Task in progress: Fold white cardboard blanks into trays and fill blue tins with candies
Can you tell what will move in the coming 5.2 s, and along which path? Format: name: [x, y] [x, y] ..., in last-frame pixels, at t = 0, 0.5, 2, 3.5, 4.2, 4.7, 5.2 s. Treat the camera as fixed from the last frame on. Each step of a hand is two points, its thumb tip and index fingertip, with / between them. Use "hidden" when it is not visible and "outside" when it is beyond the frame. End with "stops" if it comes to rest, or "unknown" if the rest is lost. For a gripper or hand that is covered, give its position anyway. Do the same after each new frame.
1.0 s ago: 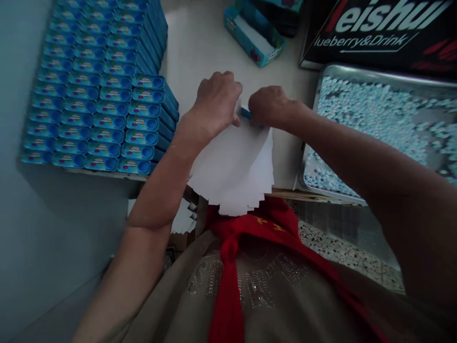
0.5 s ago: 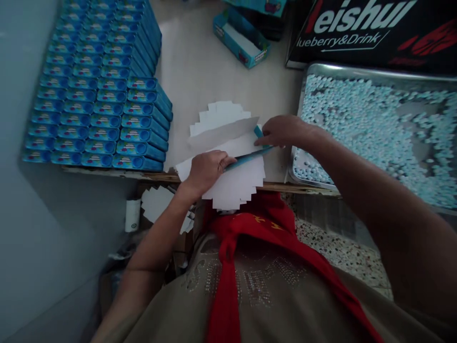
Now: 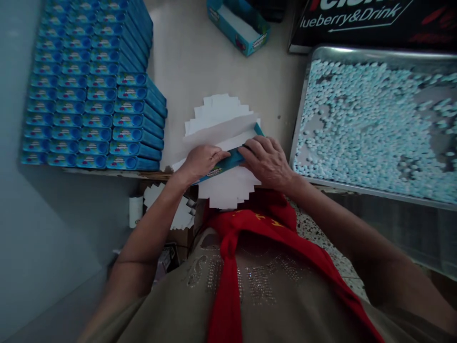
white and blue cardboard tray blank: [220, 150] [216, 153] [228, 146] [223, 150] [228, 167] [230, 171] [231, 172]
left hand: [228, 152]/[216, 166] [232, 167]/[221, 164] [223, 163]/[216, 163] [221, 152]/[211, 143] [207, 144]/[211, 136] [216, 149]/[224, 140] [219, 148]/[232, 133]
right hand: [242, 163]/[235, 153] [237, 161]/[240, 159] [242, 154]/[233, 158] [244, 148]/[236, 156] [240, 143]/[237, 128] [243, 142]/[237, 127] [245, 135]/[240, 128]

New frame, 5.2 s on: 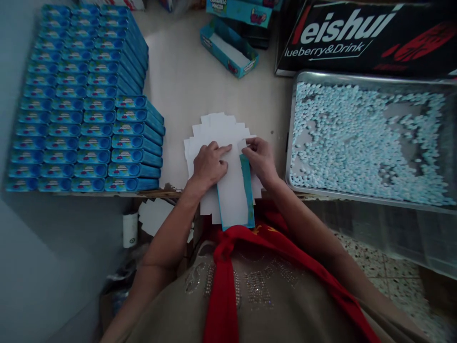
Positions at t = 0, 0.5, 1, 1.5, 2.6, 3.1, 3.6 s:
white and blue cardboard tray blank: [233, 186] [234, 190] [236, 189] [238, 190] [235, 193] [229, 164] hidden
left hand: [220, 163]/[232, 148] [219, 164]/[222, 160] [224, 153]/[224, 161] [219, 150]/[225, 158] [224, 163]/[223, 163] [212, 144]/[207, 133] [216, 137]/[207, 112]
right hand: [244, 150]/[239, 144] [241, 159]/[238, 156] [245, 158]/[237, 155] [242, 167]/[244, 146] [236, 161]/[235, 163] [238, 124]/[235, 125] unknown

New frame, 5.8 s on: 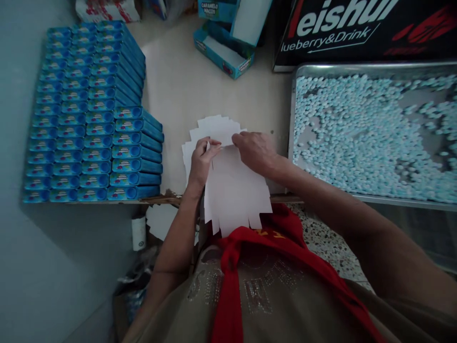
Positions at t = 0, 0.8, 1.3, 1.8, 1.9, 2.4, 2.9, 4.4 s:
white and blue cardboard tray blank: [236, 186] [234, 186] [236, 186] [219, 166] [218, 157] [219, 161] [216, 163] [223, 164]
left hand: [219, 144]/[218, 144] [218, 148]/[219, 146] [216, 150]/[219, 146] [221, 149]/[214, 136] [226, 172]/[218, 159] [223, 176]/[223, 182] [227, 184]/[220, 175] [217, 186]/[212, 186]
right hand: [242, 144]/[235, 148] [231, 139]/[230, 140] [220, 150]/[225, 144] unknown

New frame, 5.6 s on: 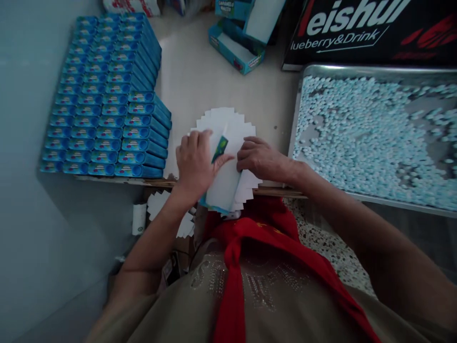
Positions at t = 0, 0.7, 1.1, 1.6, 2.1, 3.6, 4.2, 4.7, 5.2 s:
white and blue cardboard tray blank: [225, 167] [240, 190] [240, 187] [240, 185] [240, 189] outside [199, 39] stops
white and blue cardboard tray blank: hidden hidden hidden hidden hidden [222, 165] [232, 172] [219, 171] [232, 177]
left hand: [226, 159]/[214, 146] [223, 161]/[224, 154] [223, 164]/[225, 157] [226, 155]/[226, 152] [222, 157]/[224, 157] [214, 133]/[206, 107] [217, 118]/[210, 116] [185, 135]/[191, 127] [210, 126]/[212, 130]
right hand: [246, 167]/[240, 174] [251, 157]/[245, 154] [247, 151]/[240, 152] [250, 146]/[243, 140] [236, 152]/[236, 153] outside [240, 142]/[243, 128] [236, 137]/[242, 127] [238, 137]/[234, 142]

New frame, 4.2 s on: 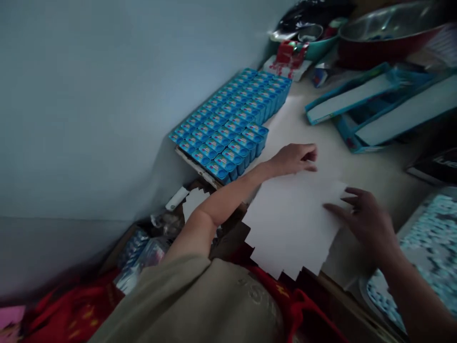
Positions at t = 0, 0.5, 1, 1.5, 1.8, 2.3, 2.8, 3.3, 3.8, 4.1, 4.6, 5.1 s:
white and blue cardboard tray blank: [296, 221] [287, 212] [294, 225] [297, 230] [297, 236] [293, 241] [300, 234] [302, 214] [306, 222] [293, 212] [295, 208] [288, 207]
left hand: [316, 169]/[312, 164] [285, 167]/[289, 162] [311, 174]/[307, 177] [306, 179]/[303, 175] [308, 187]/[313, 186] [297, 197]/[302, 197] [309, 183]/[308, 181] [266, 196]/[263, 192] [311, 258]/[310, 230] [295, 231]/[293, 235] [303, 219]/[290, 222] [294, 231]/[296, 218]
right hand: [326, 203]/[337, 192] [333, 198]/[341, 192] [327, 197]/[316, 197] [332, 206]/[333, 187] [331, 205]/[322, 190] [307, 200]/[309, 199] [308, 191]/[307, 191] [362, 225]/[376, 237] [378, 243]/[366, 231] [347, 251]/[331, 250] [344, 239]/[327, 229] [329, 240]/[322, 227]

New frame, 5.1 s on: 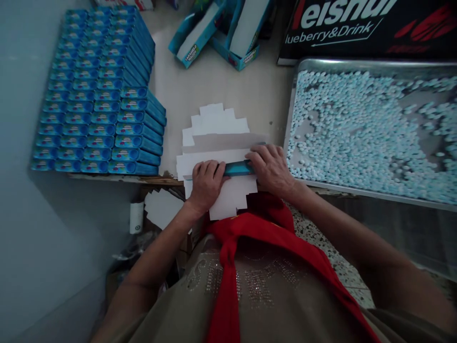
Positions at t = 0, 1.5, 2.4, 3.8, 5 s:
white and blue cardboard tray blank: [218, 160] [219, 150] [219, 150] [229, 170] [228, 174]
left hand: [228, 176]/[225, 165] [208, 153]/[203, 165] [213, 164]/[209, 164] [210, 149]/[212, 138] [204, 142]/[203, 145]
right hand: [250, 165]/[243, 158] [248, 170]/[231, 172] [225, 168]/[216, 161] unknown

